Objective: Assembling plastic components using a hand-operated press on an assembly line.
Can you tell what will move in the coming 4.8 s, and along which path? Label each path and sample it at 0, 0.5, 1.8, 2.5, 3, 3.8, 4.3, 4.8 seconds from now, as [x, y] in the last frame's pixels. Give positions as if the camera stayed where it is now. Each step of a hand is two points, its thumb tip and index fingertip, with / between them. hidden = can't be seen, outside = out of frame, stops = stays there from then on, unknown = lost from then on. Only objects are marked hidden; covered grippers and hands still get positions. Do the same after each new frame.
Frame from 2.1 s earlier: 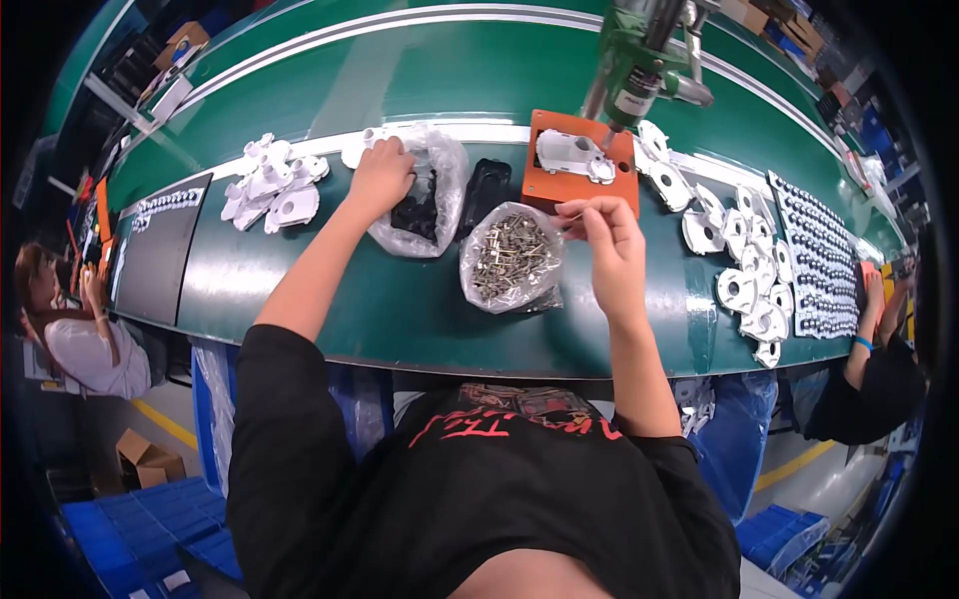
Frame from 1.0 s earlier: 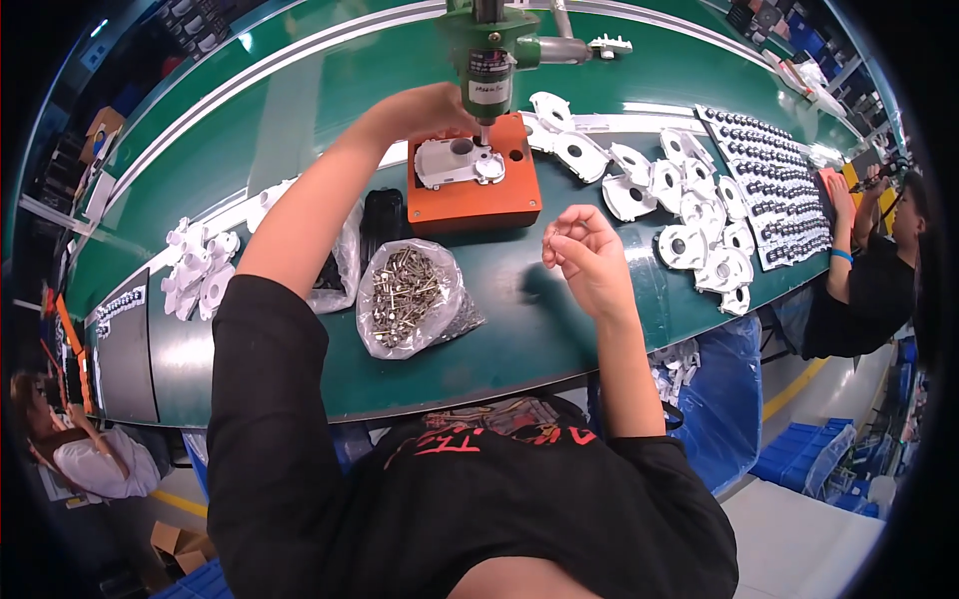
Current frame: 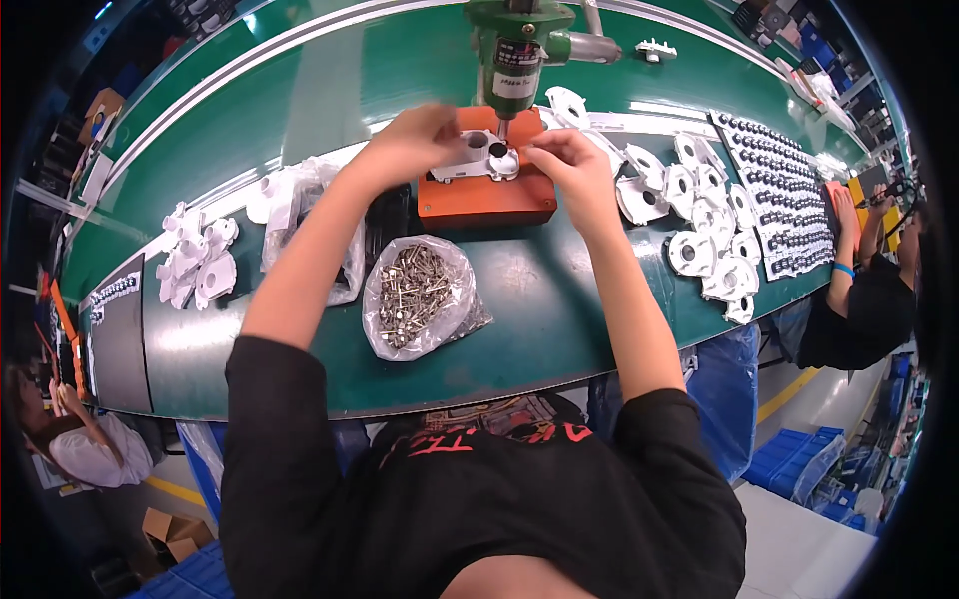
white plastic housing assembly: [477, 156] [472, 154] [458, 154] [450, 159] [480, 160] [411, 135] stops
white plastic cover plate: [270, 195] [270, 195] [270, 195] [270, 195] [270, 195] [273, 195] [275, 195] [263, 166]
round white plastic housing: [689, 252] [689, 252] [689, 252] [689, 252] [689, 252] [689, 252] [656, 244] [623, 233]
press lever with red knob: [592, 15] [592, 15] outside [594, 130] [619, 25] [587, 19] stops
small metal pin: [523, 148] [502, 141] hidden hidden hidden hidden hidden hidden
left hand: [466, 145]/[457, 141] [452, 188]/[450, 171] [452, 184]/[463, 168] [444, 186]/[456, 170] [459, 156]/[469, 126] [281, 160]/[260, 138] [258, 204]/[250, 181] [252, 179]/[254, 161]
right hand: [534, 150]/[537, 142] [505, 140]/[511, 137] outside [584, 238]/[610, 230] outside [683, 279]/[684, 228] [654, 262]/[672, 216] [607, 279]/[631, 210]

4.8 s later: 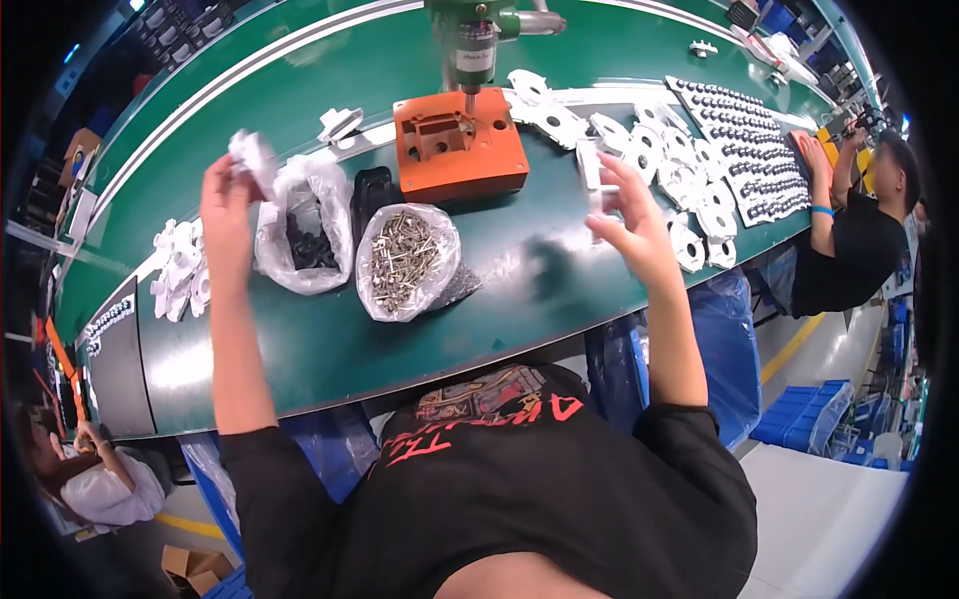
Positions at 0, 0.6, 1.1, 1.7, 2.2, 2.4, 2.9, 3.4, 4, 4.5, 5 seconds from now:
white plastic cover plate: [253, 160] [400, 214] [415, 229] [320, 189] [270, 184] [295, 146] [417, 98] [453, 110] [458, 129] [443, 134] [443, 134]
round white plastic housing: [590, 172] [447, 246] [429, 253] [356, 205] [313, 206] [319, 173] [432, 111] [466, 121] [464, 138] [445, 143] [445, 143]
small metal pin: hidden hidden hidden hidden hidden hidden hidden hidden hidden [414, 240] [439, 218]
left hand: [243, 174]/[245, 159] [392, 244]/[391, 195] [404, 254]/[409, 214] [330, 251]/[347, 207] [286, 237]/[288, 218] [283, 197]/[278, 180] [415, 135]/[419, 126] [446, 132]/[450, 125] [437, 146]/[443, 145] [304, 220]/[303, 207] [312, 252]/[308, 237]
right hand: [584, 223]/[598, 160] [443, 309]/[461, 186] [430, 315]/[459, 185] [353, 261]/[412, 80] [381, 214]/[405, 109] [422, 248]/[418, 225] [422, 252]/[420, 243] [429, 245]/[426, 235] [428, 248]/[424, 236] [422, 243]/[424, 236] [442, 214]/[441, 215]

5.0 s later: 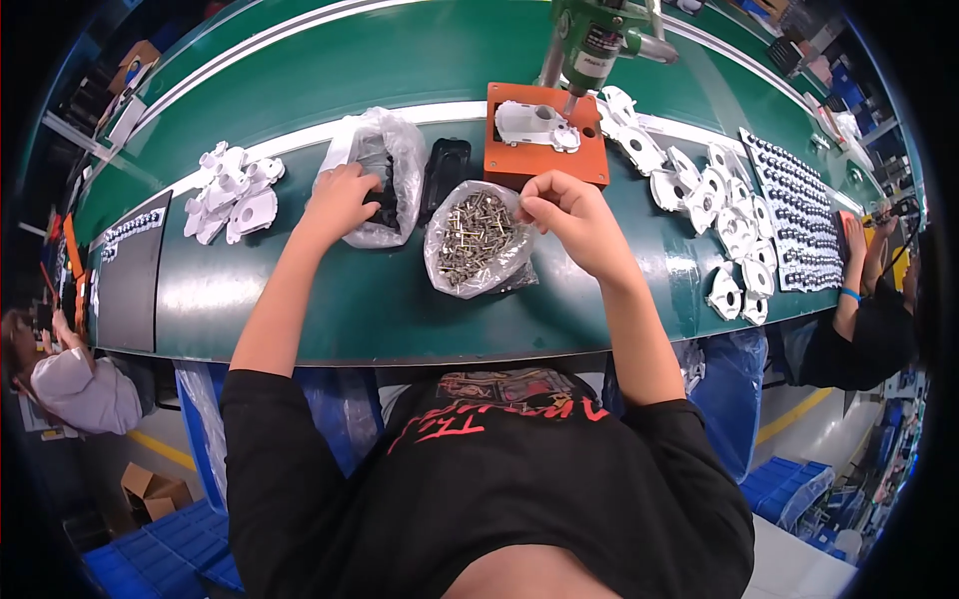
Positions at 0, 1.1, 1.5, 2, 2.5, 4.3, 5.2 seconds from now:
white plastic cover plate: [535, 126] [535, 126] [535, 126] [535, 126] [548, 127] [527, 108] [516, 97]
round white plastic housing: [535, 135] [535, 135] [535, 135] [535, 135] [550, 136] [532, 118] [514, 111]
press lever with red knob: [656, 19] hidden hidden hidden hidden [694, 103] [676, 26]
small black plastic cap: hidden [552, 102] [556, 123] [553, 127] [561, 127] [561, 127] hidden
small metal pin: [521, 205] [608, 240] [620, 240] [608, 216] [568, 122] hidden hidden
left hand: [371, 206]/[371, 190] [551, 89]/[547, 89] [555, 109]/[555, 109] [551, 114]/[551, 112] [523, 121]/[523, 103] [518, 146]/[529, 138] [520, 105]/[531, 95]
right hand: [526, 202]/[524, 203] [613, 247]/[611, 240] [627, 247]/[622, 238] [614, 219]/[612, 210] [580, 121]/[576, 103] [683, 175]/[686, 153] [661, 68]/[667, 50]

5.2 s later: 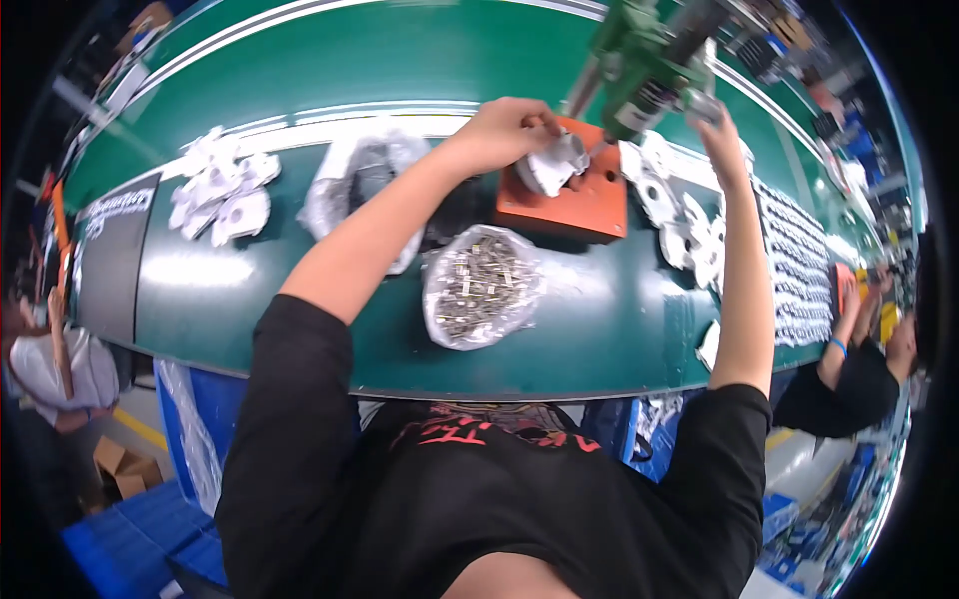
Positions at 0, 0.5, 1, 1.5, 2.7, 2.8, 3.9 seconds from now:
white plastic cover plate: [553, 156] [399, 93] stops
round white plastic housing: [547, 171] [400, 99] stops
white plastic cover plate: [241, 216] [241, 216] [252, 217] [383, 271] [502, 345] [503, 346] [487, 244]
round white plastic housing: hidden hidden [708, 186] [555, 280] [518, 326] [517, 327] [505, 290]
press lever with red knob: [710, 67] hidden hidden hidden [726, 96] [726, 96] hidden
left hand: [540, 137]/[553, 126] [393, 96]/[378, 75] [239, 219]/[231, 229] [442, 319]/[380, 266] [530, 415]/[476, 339] [534, 417]/[479, 341] [479, 305]/[475, 274]
right hand: [689, 112]/[697, 92] [648, 160]/[663, 129] [713, 186]/[708, 166] [582, 300]/[561, 219] [546, 314]/[518, 244] [544, 320]/[513, 249] [534, 305]/[516, 275]

